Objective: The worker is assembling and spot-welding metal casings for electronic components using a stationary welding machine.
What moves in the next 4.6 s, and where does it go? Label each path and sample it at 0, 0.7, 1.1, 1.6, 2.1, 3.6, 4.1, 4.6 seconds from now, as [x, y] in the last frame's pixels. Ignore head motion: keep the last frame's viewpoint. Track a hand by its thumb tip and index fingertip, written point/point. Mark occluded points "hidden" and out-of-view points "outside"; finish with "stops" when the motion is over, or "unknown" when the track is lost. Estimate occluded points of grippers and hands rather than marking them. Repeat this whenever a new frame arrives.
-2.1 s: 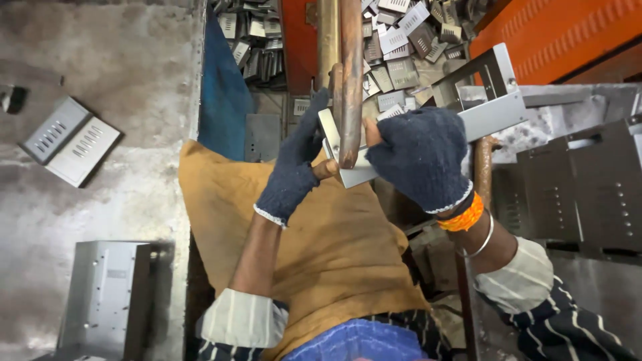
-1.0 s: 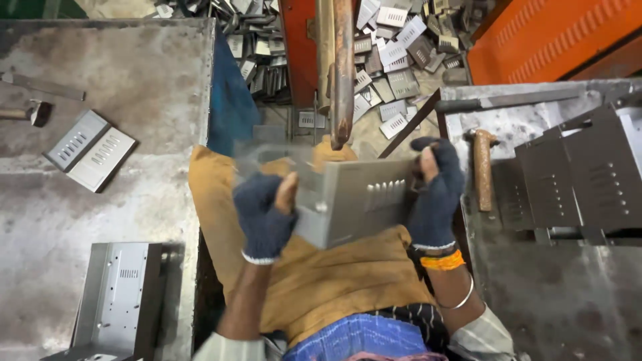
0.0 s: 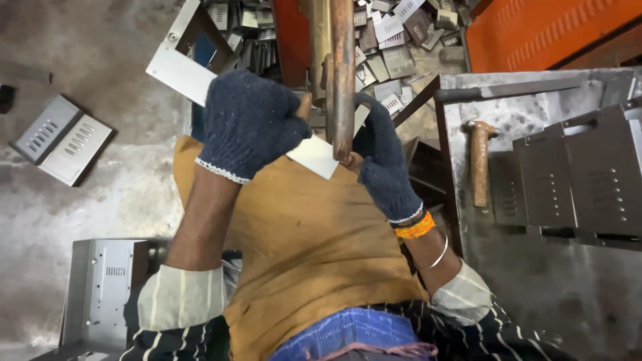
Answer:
folded sheet-metal casing: [253, 108] [277, 106] [445, 224] outside outside hidden hidden hidden
folded sheet-metal casing: [103, 296] [103, 296] [103, 296] [103, 296] [103, 296] [176, 172] [187, 164] [186, 167]
small louvered metal panel: [46, 128] [46, 128] [46, 128] [46, 128] [46, 128] [46, 128] [76, 136] [115, 172]
small louvered metal panel: [77, 148] [77, 148] [77, 148] [77, 148] [77, 148] [77, 148] [120, 150] [160, 186]
left hand: [310, 106]/[289, 117] [325, 117]/[308, 117] [492, 254]/[475, 246] [551, 221]/[549, 214] [414, 191]/[430, 173] [112, 158]/[72, 131] [136, 150]/[103, 141] [140, 169]/[132, 173]
right hand: [338, 157]/[358, 99] [397, 113]/[381, 93] [547, 185]/[536, 205] outside [525, 149]/[536, 140] [219, 192]/[220, 168] [226, 186]/[233, 165] [228, 192]/[235, 165]

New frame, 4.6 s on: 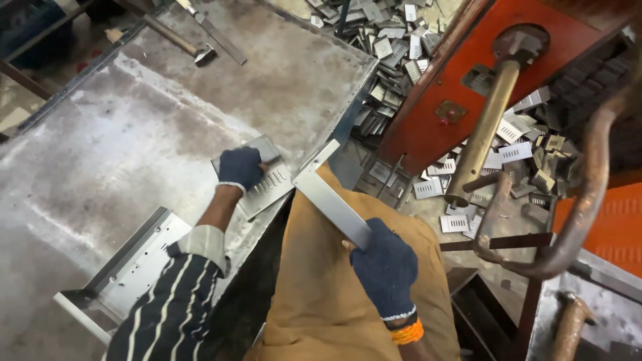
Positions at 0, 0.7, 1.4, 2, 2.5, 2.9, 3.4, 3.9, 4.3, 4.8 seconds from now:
folded sheet-metal casing: [336, 206] outside [573, 308] [583, 303] [587, 300] [597, 300] [610, 249] [603, 233] [598, 230] [596, 236]
small louvered metal panel: [249, 157] [356, 260] [433, 283] [453, 282] [460, 282] [478, 277] [496, 227] [495, 209] [496, 211] [467, 207]
left hand: [262, 164]/[255, 163] [363, 246]/[381, 254] [421, 240]/[437, 263] [451, 228]/[467, 233] [461, 230]/[480, 231] [497, 312]/[460, 238] [519, 291]/[470, 202] [523, 263]/[472, 187] [523, 266]/[474, 188] [453, 218]/[472, 210]
right hand: [347, 244]/[369, 226] outside [542, 355]/[544, 326] [545, 342]/[557, 314] [553, 345]/[560, 316] [554, 344]/[558, 321] [575, 290]/[567, 263] [518, 268]/[562, 261] [522, 265]/[547, 256] [581, 285]/[584, 262]

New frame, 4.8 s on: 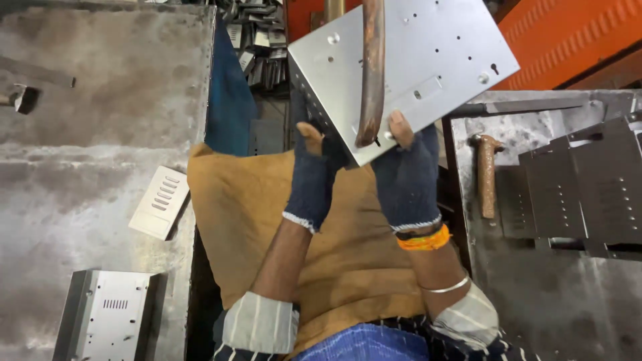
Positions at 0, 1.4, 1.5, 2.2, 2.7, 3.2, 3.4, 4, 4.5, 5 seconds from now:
folded sheet-metal casing: [401, 70] [390, 82] [391, 76] [392, 65] [344, 78] [311, 77] [324, 68] [384, 159] [426, 121] [428, 115]
small louvered metal panel: [316, 108] [378, 169] [383, 156] hidden hidden hidden hidden [335, 133] [338, 134] [339, 128]
left hand: [306, 126]/[331, 108] [320, 165]/[326, 135] [346, 161]/[330, 119] [353, 158]/[319, 113] [295, 168]/[289, 136] [256, 162]/[252, 142] [270, 156]/[267, 140] [346, 144]/[328, 103] [350, 158]/[333, 91] [347, 150]/[336, 93]
right hand: [399, 122]/[401, 99] [416, 108]/[418, 85] [427, 93]/[419, 76] [427, 84]/[418, 65] [386, 97]/[379, 71] [364, 110]/[370, 74] [376, 94]/[368, 67] [376, 116]/[388, 135] [381, 115]/[401, 135] [382, 114]/[396, 128]

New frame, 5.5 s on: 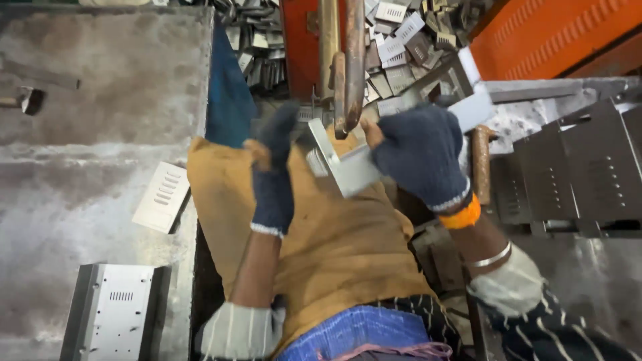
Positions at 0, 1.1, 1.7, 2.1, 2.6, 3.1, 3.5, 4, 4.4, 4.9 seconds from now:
folded sheet-metal casing: [406, 135] [315, 173] [304, 168] [317, 165] [356, 177] [276, 114] [267, 88] [271, 89] [274, 85] [308, 125]
small louvered metal panel: [321, 150] [314, 171] [301, 165] [314, 164] [356, 174] [358, 135] [354, 118] [356, 117] [358, 110] [383, 137]
copper-colored hammer: [481, 163] [484, 143] [414, 260] [408, 215] [466, 144] [478, 158] stops
left hand: [256, 149]/[284, 122] [253, 183]/[268, 179] [245, 181]/[262, 169] [261, 177]/[276, 176] [295, 170]/[297, 197] [318, 113]/[303, 127] [315, 100]/[295, 109] [313, 102]/[297, 104] [317, 106]/[301, 103] [346, 133]/[329, 135]
right hand: [369, 132]/[387, 146] [472, 155]/[490, 150] [393, 246]/[411, 223] [387, 225]/[414, 195] [462, 149]/[477, 135] [363, 151]/[369, 103] [339, 144]/[357, 87] [342, 147]/[355, 90] [360, 122]/[364, 83] [408, 110]/[383, 99]

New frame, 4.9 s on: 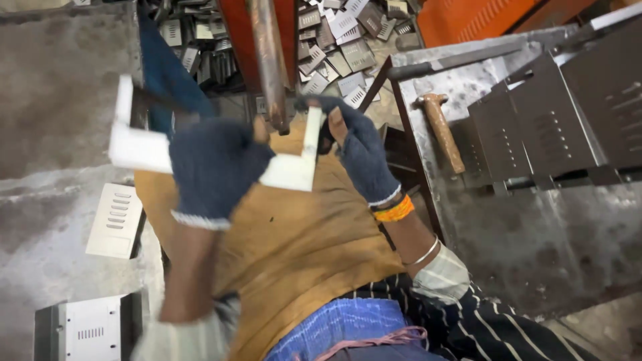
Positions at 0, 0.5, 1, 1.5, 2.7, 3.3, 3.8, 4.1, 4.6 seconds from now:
folded sheet-metal casing: [216, 150] [611, 146] outside outside hidden hidden hidden hidden hidden
folded sheet-metal casing: [88, 329] hidden hidden hidden outside [199, 195] [381, 89] [373, 71] [318, 114]
small louvered metal panel: [314, 140] outside outside hidden hidden hidden hidden hidden hidden
small louvered metal panel: [114, 221] [114, 221] [114, 221] [114, 221] [114, 221] [98, 233] [135, 228] [75, 200] [258, 174]
left hand: [273, 144]/[256, 149] [575, 274]/[623, 241] [544, 265]/[526, 250] [380, 196]/[401, 170] [109, 329]/[88, 326] [136, 237]/[89, 231] [165, 241]/[112, 238] [85, 203]/[106, 201] [236, 178]/[269, 154]
right hand: [332, 109]/[308, 99] outside/[630, 127] outside [410, 163]/[413, 161] [153, 326]/[95, 303] [255, 205]/[245, 180] [369, 174]/[386, 138] [387, 102]/[380, 78] [328, 166]/[341, 138]

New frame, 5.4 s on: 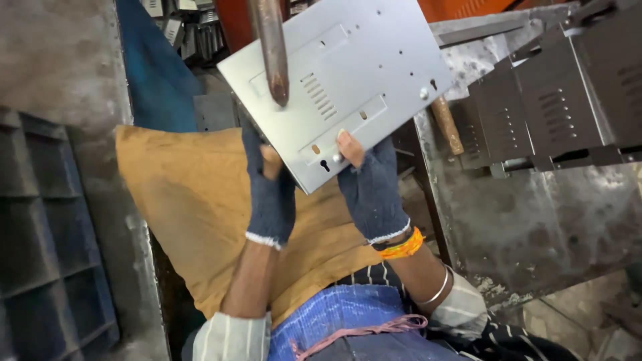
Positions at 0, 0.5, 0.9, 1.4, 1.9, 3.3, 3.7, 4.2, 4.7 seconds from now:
folded sheet-metal casing: [336, 85] [314, 34] [301, 26] [295, 22] [295, 24] [319, 40] [320, 36] [318, 30] [304, 17]
small louvered metal panel: [263, 135] [235, 76] [231, 67] [228, 61] [228, 56] [311, 123] [314, 123] [321, 115] hidden
left hand: [263, 148]/[256, 114] [271, 114]/[222, 70] [263, 97]/[213, 54] [259, 94]/[211, 53] [262, 88]/[212, 51] [233, 100]/[247, 69] [239, 104]/[245, 83] [265, 111]/[256, 84] [290, 115]/[255, 87]
right hand: [344, 138]/[354, 110] [323, 74]/[331, 50] [317, 55]/[323, 30] [312, 49]/[321, 25] [317, 44]/[319, 17] [369, 35]/[353, 31] [363, 34]/[358, 21] [367, 23]/[353, 12] outside

